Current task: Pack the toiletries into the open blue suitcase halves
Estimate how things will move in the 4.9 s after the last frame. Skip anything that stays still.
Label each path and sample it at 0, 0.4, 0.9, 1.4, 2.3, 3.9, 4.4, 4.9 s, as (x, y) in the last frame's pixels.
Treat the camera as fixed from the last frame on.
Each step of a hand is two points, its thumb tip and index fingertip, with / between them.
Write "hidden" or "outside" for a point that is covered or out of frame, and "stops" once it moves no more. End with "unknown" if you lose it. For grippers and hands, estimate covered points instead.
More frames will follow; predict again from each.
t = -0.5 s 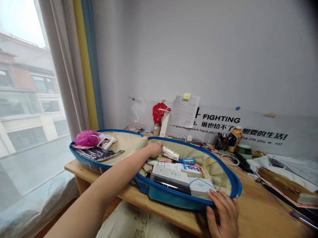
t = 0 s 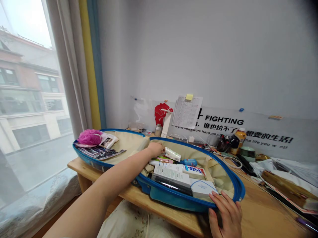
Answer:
pink mesh bath pouf: (90, 138) (90, 138) (90, 138) (90, 138) (90, 138) (90, 138) (90, 138) (98, 136)
box of cotton swabs: (108, 141) (108, 141) (108, 141) (108, 141) (115, 135) (196, 170) stops
left hand: (164, 154)/(163, 150) (164, 155)/(164, 150) (164, 158)/(164, 155) (162, 145)/(162, 141) (120, 137)/(112, 129) (191, 159)/(191, 153) (109, 134)/(106, 129) (96, 131)/(96, 131)

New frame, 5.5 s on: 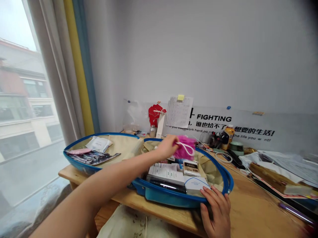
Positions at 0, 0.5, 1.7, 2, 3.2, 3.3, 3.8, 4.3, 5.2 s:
pink mesh bath pouf: (185, 147) (209, 172) (203, 170) stops
round pink sponge: (79, 151) (79, 151) hidden hidden (154, 153) stops
white wipes packet: (99, 143) (99, 143) (99, 143) (99, 143) (99, 143) (99, 143) (93, 143) (96, 143) (138, 121)
left hand: (177, 144)/(176, 142) (205, 179)/(207, 170) unknown

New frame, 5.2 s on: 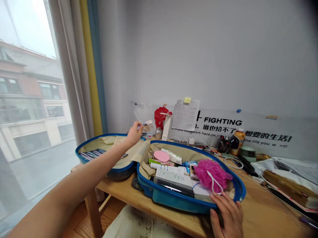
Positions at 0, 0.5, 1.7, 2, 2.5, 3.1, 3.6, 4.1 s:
open blue suitcase: (159, 172) (159, 172) (159, 172) (159, 172) (159, 172) (159, 172) (160, 177) (185, 182)
white wipes packet: (147, 124) (163, 156) (160, 158) stops
toothbrush multipack: (96, 155) (96, 155) (99, 155) (115, 132) (160, 161) (160, 163) stops
left hand: (142, 126)/(142, 125) (153, 166)/(155, 162) (120, 158)/(117, 155) (113, 138)/(114, 132) (150, 173)/(159, 173) (149, 172)/(151, 161) (150, 176)/(152, 170) (202, 205)/(198, 190)
right hand: (213, 210)/(209, 196) (212, 209)/(209, 195) (212, 209)/(209, 196) (212, 209)/(209, 196) (212, 209)/(209, 195) (212, 209)/(209, 196) (216, 214)/(218, 206) (242, 191)/(238, 188)

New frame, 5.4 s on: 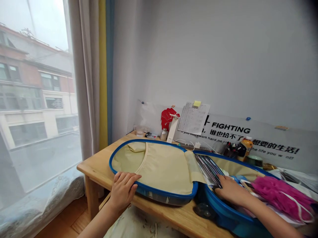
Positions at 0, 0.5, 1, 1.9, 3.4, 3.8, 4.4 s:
white wipes packet: (192, 165) (192, 165) (192, 165) (192, 165) (207, 169) (203, 164) (185, 145)
toothbrush multipack: (211, 171) hidden hidden (137, 166) (139, 169) stops
left hand: (136, 182)/(141, 176) (135, 176)/(140, 178) (135, 177)/(140, 179) (135, 181)/(138, 166) (134, 181)/(139, 170) (134, 180)/(140, 170) (133, 183)/(139, 173)

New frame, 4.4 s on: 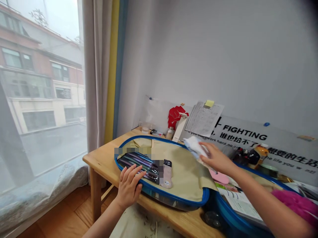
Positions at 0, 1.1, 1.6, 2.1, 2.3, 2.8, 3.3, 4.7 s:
round pink sponge: (220, 177) hidden (217, 173) (221, 167) (215, 150) (170, 154) (173, 158) (173, 156)
white wipes packet: (196, 147) (148, 149) stops
white toiletry tube: hidden hidden hidden hidden (226, 175) (226, 175) (226, 175) (217, 142)
right hand: (201, 156)/(198, 144) (174, 146)/(174, 143) (211, 177)/(212, 169) (219, 165)/(218, 163) (215, 154)/(211, 149) (173, 157)/(169, 156) (169, 167)/(163, 167) (216, 137)/(219, 137)

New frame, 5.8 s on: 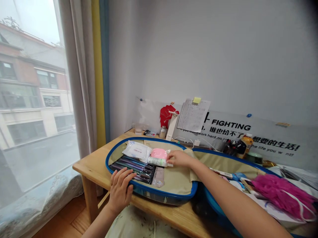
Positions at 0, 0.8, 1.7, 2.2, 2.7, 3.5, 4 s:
slim green and pink packet: hidden (212, 175) (188, 144) (157, 156) (161, 157) stops
slim lime green stick: hidden hidden (214, 174) (214, 174) (214, 174) (218, 177) (207, 148)
right hand: (167, 157)/(168, 154) (211, 174)/(206, 171) (195, 153)/(187, 145) (159, 156)/(159, 153) (196, 150)/(194, 151) (206, 174)/(207, 173) (202, 149)/(201, 149)

